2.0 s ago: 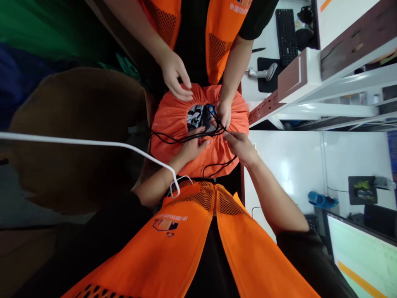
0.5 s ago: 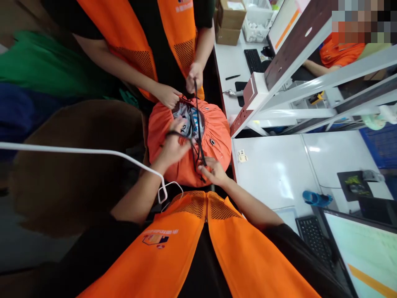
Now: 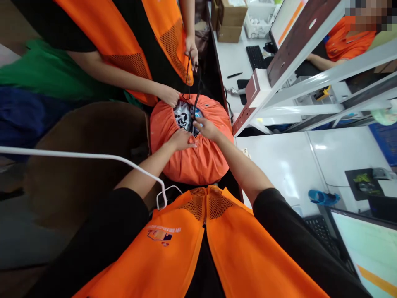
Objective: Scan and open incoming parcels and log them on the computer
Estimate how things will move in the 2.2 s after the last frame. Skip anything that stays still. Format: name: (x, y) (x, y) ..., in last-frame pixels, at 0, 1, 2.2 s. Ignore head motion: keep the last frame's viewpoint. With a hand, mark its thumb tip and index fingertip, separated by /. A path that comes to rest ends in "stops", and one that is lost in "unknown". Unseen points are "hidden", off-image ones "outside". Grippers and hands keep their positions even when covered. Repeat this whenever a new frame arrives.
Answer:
orange drawstring sack: (191, 139) (195, 139) (202, 138)
left hand: (196, 144)/(192, 137) (193, 193)/(186, 198) (191, 190)/(185, 193)
right hand: (190, 121)/(192, 124) (200, 142)/(208, 146) (245, 185)/(246, 184)

